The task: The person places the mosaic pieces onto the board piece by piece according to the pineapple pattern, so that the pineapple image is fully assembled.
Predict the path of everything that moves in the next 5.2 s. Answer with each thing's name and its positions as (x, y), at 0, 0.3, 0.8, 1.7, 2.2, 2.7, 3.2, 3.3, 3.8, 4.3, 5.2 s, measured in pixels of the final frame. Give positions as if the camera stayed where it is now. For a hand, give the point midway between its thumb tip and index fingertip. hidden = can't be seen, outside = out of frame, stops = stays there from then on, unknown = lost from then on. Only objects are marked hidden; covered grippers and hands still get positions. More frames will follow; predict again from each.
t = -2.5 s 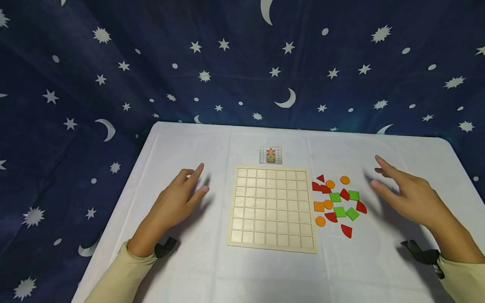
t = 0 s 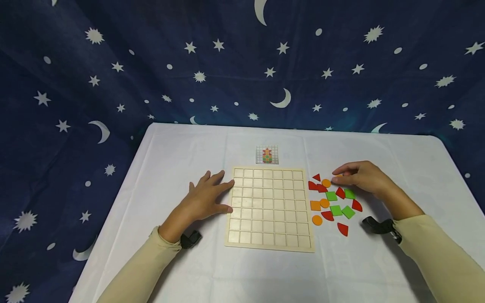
red triangle piece: (317, 178) (317, 178) (317, 178) (313, 177) (303, 176) (294, 177) (286, 176) (283, 176) (274, 179) (269, 182) (268, 184)
right hand: (334, 177) (326, 176) (320, 177) (317, 176) (308, 173) (297, 175) (287, 175) (286, 176) (276, 178) (271, 182) (270, 183)

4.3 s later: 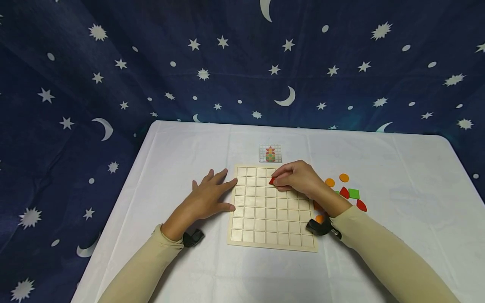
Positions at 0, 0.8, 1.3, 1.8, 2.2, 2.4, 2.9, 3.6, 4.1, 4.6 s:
right hand: (274, 181) (273, 182) (273, 183) (274, 183) (274, 183) (276, 182) (301, 175) (334, 185) (324, 206) (324, 208)

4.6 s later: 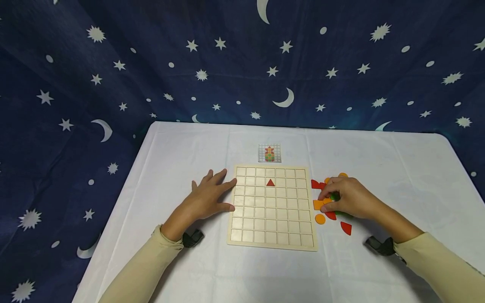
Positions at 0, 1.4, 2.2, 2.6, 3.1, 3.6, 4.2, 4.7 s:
orange square piece: (318, 205) (319, 211) (314, 203) (306, 189) (285, 188) (276, 190) (271, 191) (270, 191)
right hand: (323, 208) (321, 213) (317, 204) (306, 188) (288, 188) (280, 189) (275, 191) (274, 192)

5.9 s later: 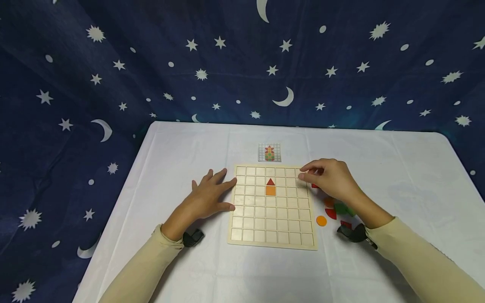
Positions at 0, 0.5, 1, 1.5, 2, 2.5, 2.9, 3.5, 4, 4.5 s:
red quarter-circle piece: (314, 185) (314, 185) (315, 183) (319, 180) (310, 182) (300, 186) (293, 188) (281, 191) stops
right hand: (302, 175) (324, 179) (316, 185) (317, 185) (311, 183) (302, 185) (296, 187) (285, 189) stops

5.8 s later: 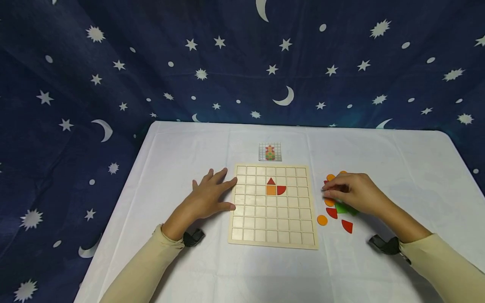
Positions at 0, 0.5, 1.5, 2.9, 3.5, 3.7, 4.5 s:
red quarter-circle piece: (332, 212) (332, 212) (325, 205) (264, 189) stops
right hand: (326, 194) (334, 217) (326, 209) (266, 187) (263, 188) stops

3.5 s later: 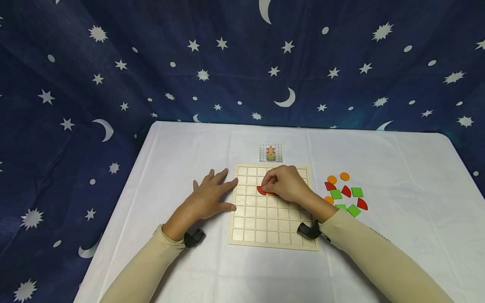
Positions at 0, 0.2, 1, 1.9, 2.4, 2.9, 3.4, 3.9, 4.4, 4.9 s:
orange circle piece: (332, 179) (332, 179) (332, 179) (332, 179) (332, 179) (332, 179) (335, 181) (330, 181) (312, 188) (296, 195)
right hand: (264, 189) (264, 190) (265, 192) (303, 177) (338, 175) (335, 179) (336, 181) (329, 182) (314, 190) (299, 196)

